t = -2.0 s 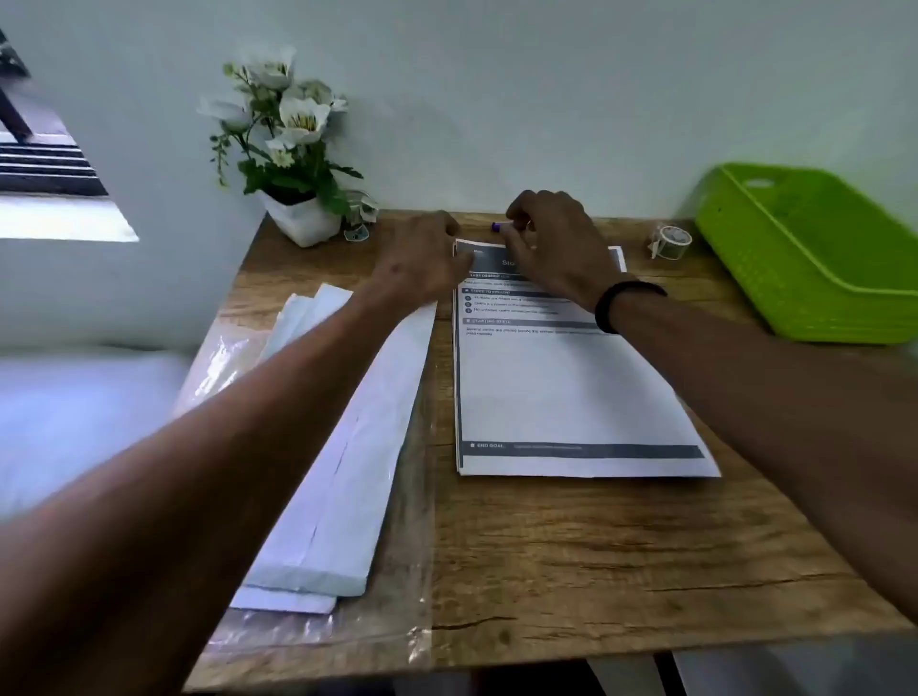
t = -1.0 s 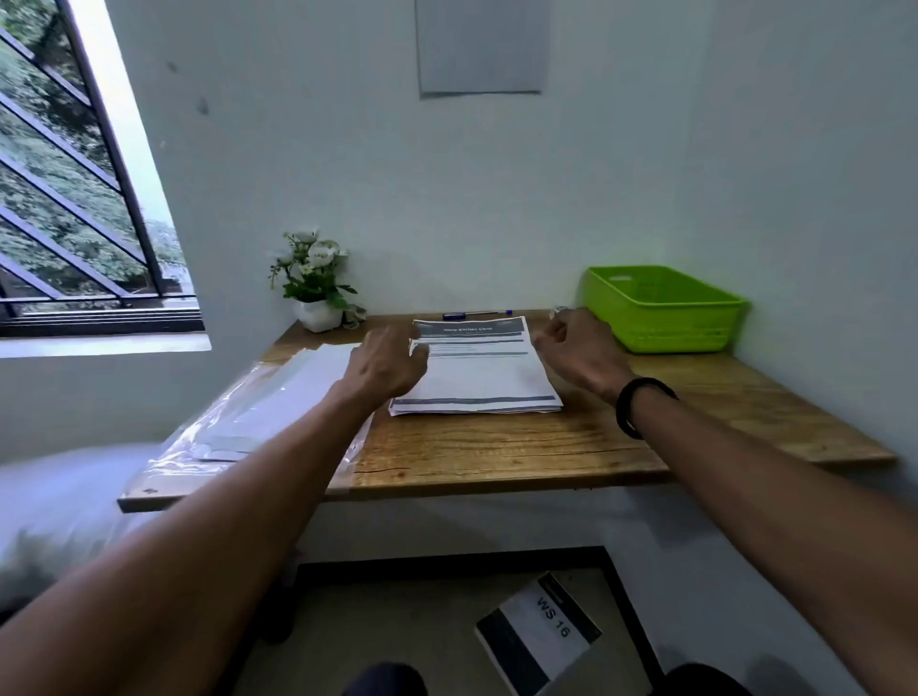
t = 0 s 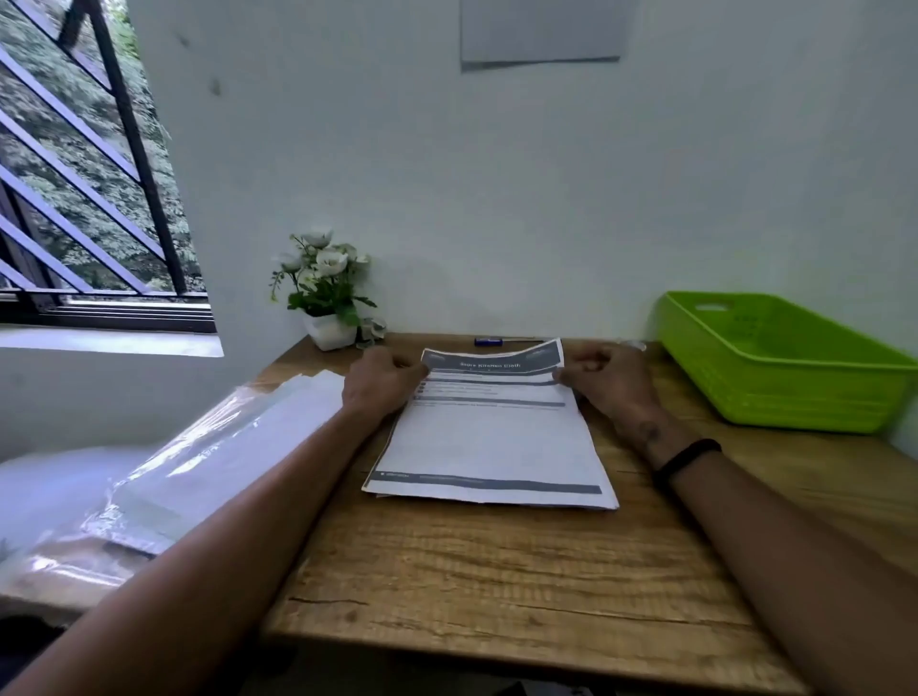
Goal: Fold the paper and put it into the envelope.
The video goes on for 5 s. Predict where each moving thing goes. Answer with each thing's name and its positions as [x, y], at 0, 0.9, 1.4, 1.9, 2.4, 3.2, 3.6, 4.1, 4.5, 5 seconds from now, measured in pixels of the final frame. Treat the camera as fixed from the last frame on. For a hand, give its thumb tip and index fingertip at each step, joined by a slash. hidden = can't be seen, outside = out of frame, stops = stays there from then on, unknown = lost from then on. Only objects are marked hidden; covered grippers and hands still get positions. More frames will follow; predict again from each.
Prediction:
printed paper sheet: [492, 423] [495, 397] [500, 424] [481, 414] [490, 390] [485, 387] [475, 377] [491, 352] [482, 371] [454, 365]
left hand: [427, 361]/[423, 379] [422, 359]/[425, 342] [434, 368]/[444, 343] [394, 364]/[430, 344] [445, 358]/[448, 341] [428, 317]/[433, 330] [437, 352]/[423, 324] [411, 298]/[442, 338] [441, 347]/[428, 323] [472, 331]/[463, 331]
right hand: [554, 375]/[561, 360] [569, 348]/[568, 337] [564, 362]/[556, 343] [544, 359]/[543, 336] [552, 357]/[559, 336] [568, 366]/[555, 348] [552, 342]/[542, 347] [564, 350]/[565, 335] [575, 338]/[553, 340] [498, 365]/[501, 357]

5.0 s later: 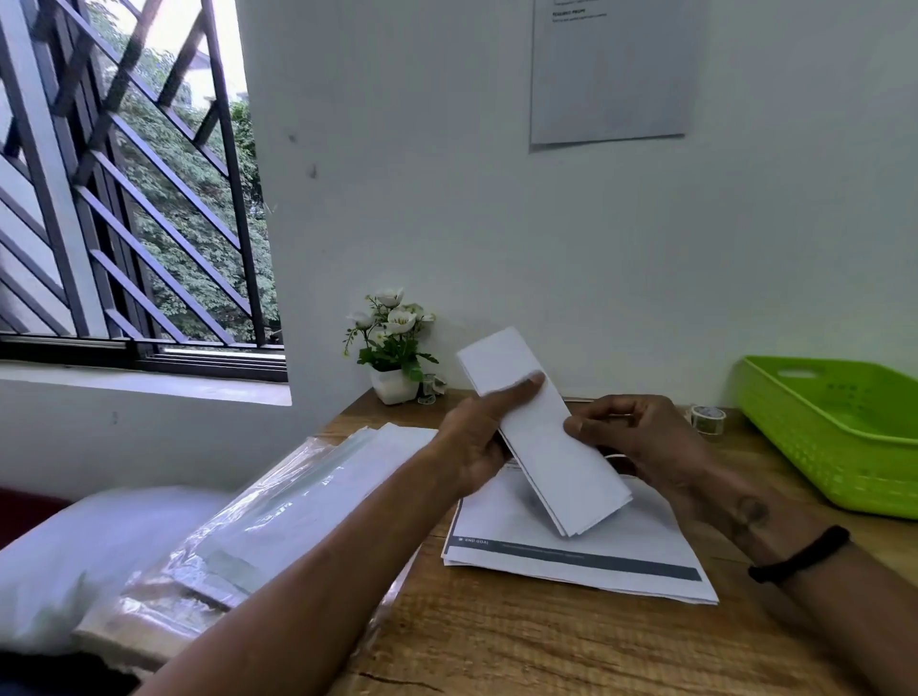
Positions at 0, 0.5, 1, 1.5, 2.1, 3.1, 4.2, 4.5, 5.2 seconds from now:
printed paper sheet: [545, 433] [575, 473] [570, 484] [570, 484] [570, 484] [570, 484] [570, 484] [529, 468] [493, 445]
white envelope: [327, 499] [327, 499] [384, 504] [396, 413] [445, 384] [487, 379] [420, 393] [402, 390] [343, 381]
left hand: [541, 393]/[531, 392] [456, 385]/[440, 386] [464, 470]/[384, 432] [387, 334]/[370, 350] [386, 350]/[381, 365] [444, 334]/[508, 367] [395, 349]/[443, 361] [367, 350]/[434, 362] [337, 349]/[383, 356]
right hand: [570, 429]/[571, 420] [590, 450]/[589, 448] [587, 455]/[598, 450] [564, 413]/[572, 418] [545, 432]/[530, 417] [558, 430]/[557, 397] [530, 496]/[559, 455] [548, 483]/[549, 443] [517, 459]/[509, 427]

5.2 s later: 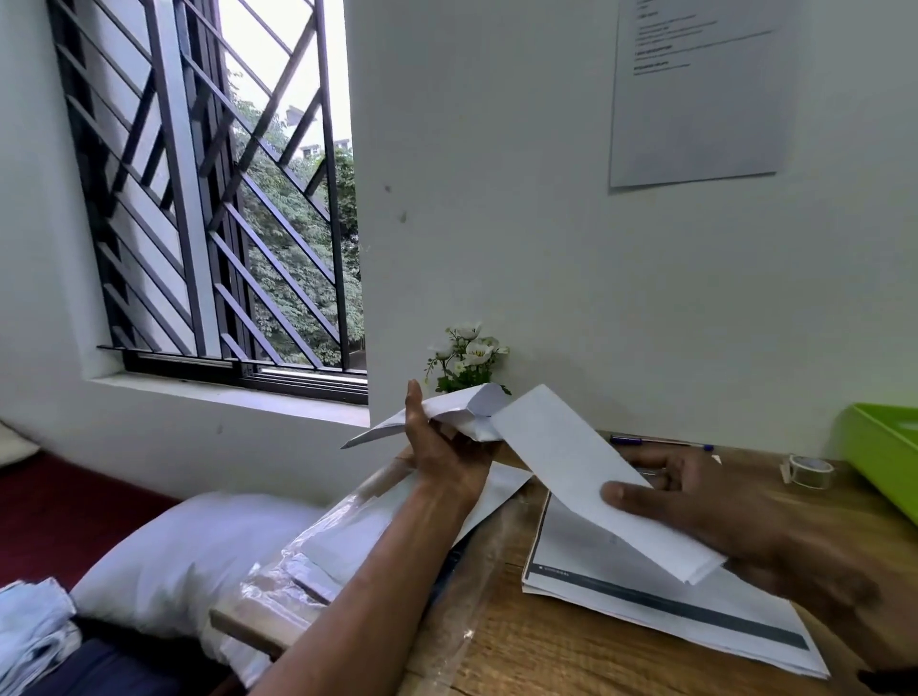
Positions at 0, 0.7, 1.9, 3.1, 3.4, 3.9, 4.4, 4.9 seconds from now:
printed paper sheet: [602, 481] [627, 478] [640, 461] hidden hidden hidden hidden hidden
white envelope: [438, 410] [479, 411] [507, 412] [570, 434] [573, 441] [574, 425] [555, 415] [577, 447]
left hand: [426, 379]/[465, 387] [473, 375]/[516, 393] [555, 419]/[571, 414] [564, 392]/[601, 411] [515, 394]/[536, 400] [561, 425]/[561, 417] [551, 407]/[545, 402] [523, 377]/[600, 432]
right hand: [603, 497]/[593, 464] [637, 502]/[582, 476] [617, 481]/[599, 480] [644, 485]/[630, 466] [657, 485]/[640, 467] [654, 466]/[642, 488] [644, 448]/[641, 460] [678, 486]/[674, 479]

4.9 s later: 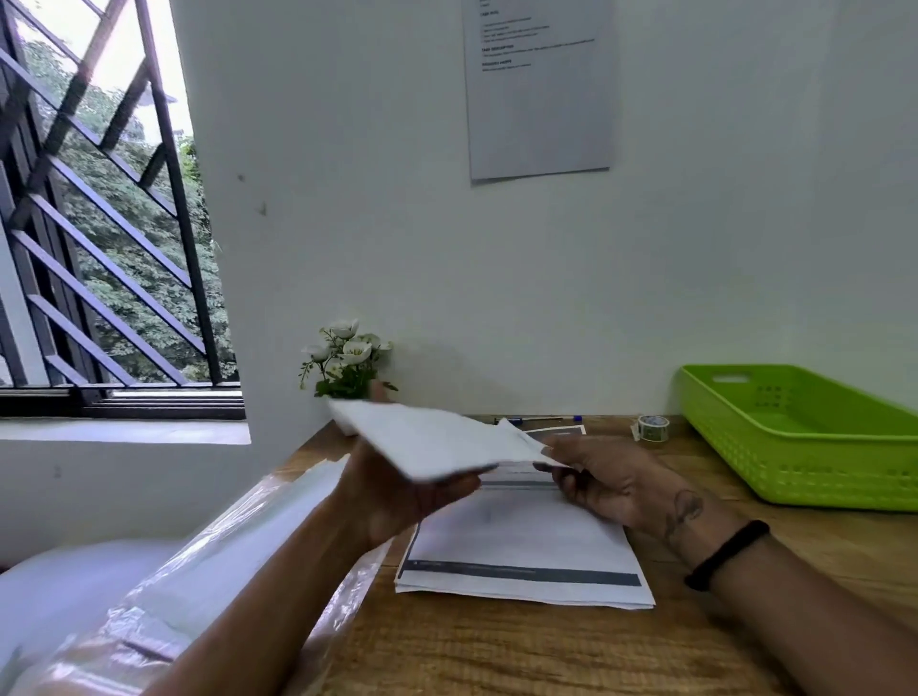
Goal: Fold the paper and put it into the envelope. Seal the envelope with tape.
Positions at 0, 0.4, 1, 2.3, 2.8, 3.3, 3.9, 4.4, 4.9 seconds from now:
white envelope: [438, 438] [494, 610] [461, 601] [495, 598] stops
small tape roll: [653, 428] [653, 428] [653, 428] [653, 428] [647, 430] [585, 415] [485, 429] [467, 438] [464, 452]
left hand: [385, 374]/[470, 418] [487, 463]/[490, 466] [481, 399]/[504, 436] [529, 523]/[512, 475] [513, 500]/[511, 469] [492, 465]/[498, 449] [505, 441]/[475, 410] [491, 448]/[470, 400] [479, 467]/[477, 426]
right hand: [543, 459]/[539, 454] [502, 481]/[492, 473] [503, 395]/[500, 414] [649, 448]/[654, 413] [648, 447]/[645, 413] [583, 422]/[592, 427] [496, 444]/[490, 432] [482, 450]/[491, 410] [506, 430]/[508, 432]

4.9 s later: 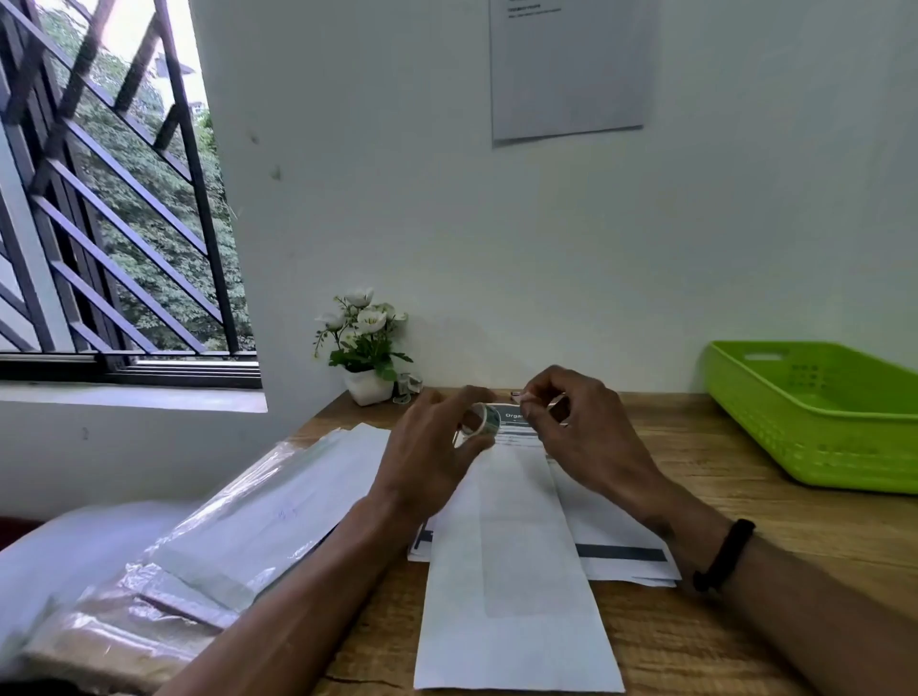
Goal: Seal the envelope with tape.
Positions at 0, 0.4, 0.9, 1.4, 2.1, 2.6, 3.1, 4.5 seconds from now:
white envelope: [512, 563] [512, 563] [512, 563] [539, 574] [585, 592] [579, 562] [550, 432] [446, 352]
small tape roll: [480, 420] [444, 429] [441, 440] [439, 442] hidden hidden [435, 438] hidden
small piece of tape: [519, 397] [539, 429] [534, 426] [540, 426] [526, 439] [524, 424] hidden [503, 436]
left hand: [495, 438]/[495, 395] [433, 437]/[458, 409] [473, 444]/[426, 475] [507, 477]/[452, 461] [515, 481]/[467, 468] [488, 420]/[472, 421] [533, 468]/[543, 446] [433, 372]/[429, 357]
right hand: [525, 400]/[527, 402] [546, 433]/[541, 431] [510, 475]/[532, 428] [521, 450]/[541, 430] [516, 480]/[525, 444] [526, 452]/[524, 427] [592, 344]/[601, 344] [514, 440]/[528, 410]

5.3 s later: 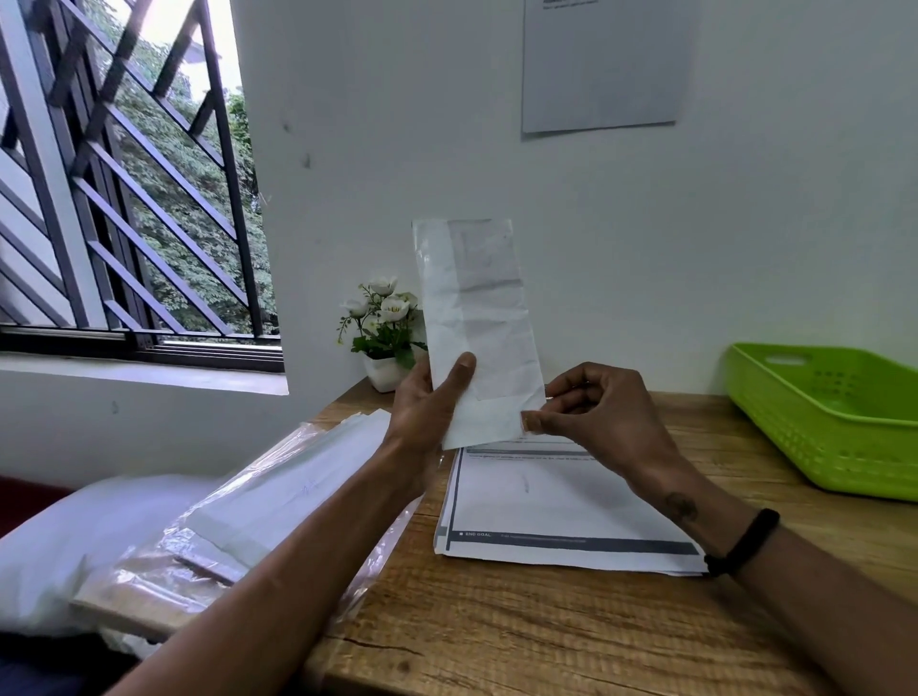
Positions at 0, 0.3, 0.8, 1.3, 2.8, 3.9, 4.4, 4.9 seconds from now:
white envelope: [479, 333] [496, 306] [475, 308] [472, 301] [513, 302] [561, 417] [535, 387] [524, 386]
small piece of tape: [531, 420] [538, 405] [522, 409] [522, 404] [533, 405] hidden [420, 373] [414, 383]
left hand: [471, 358]/[468, 349] [509, 391]/[502, 377] [516, 410]/[488, 386] [508, 403]/[483, 384] [511, 414]/[496, 391] [457, 380]/[461, 387] [425, 359]/[436, 370] [421, 380]/[425, 384]
right hand: [523, 421]/[549, 394] [531, 404]/[561, 381] [515, 408]/[540, 380] [525, 403]/[547, 365] [537, 409]/[547, 392] [629, 351]/[628, 367] [622, 403]/[627, 389] [622, 397]/[628, 385]

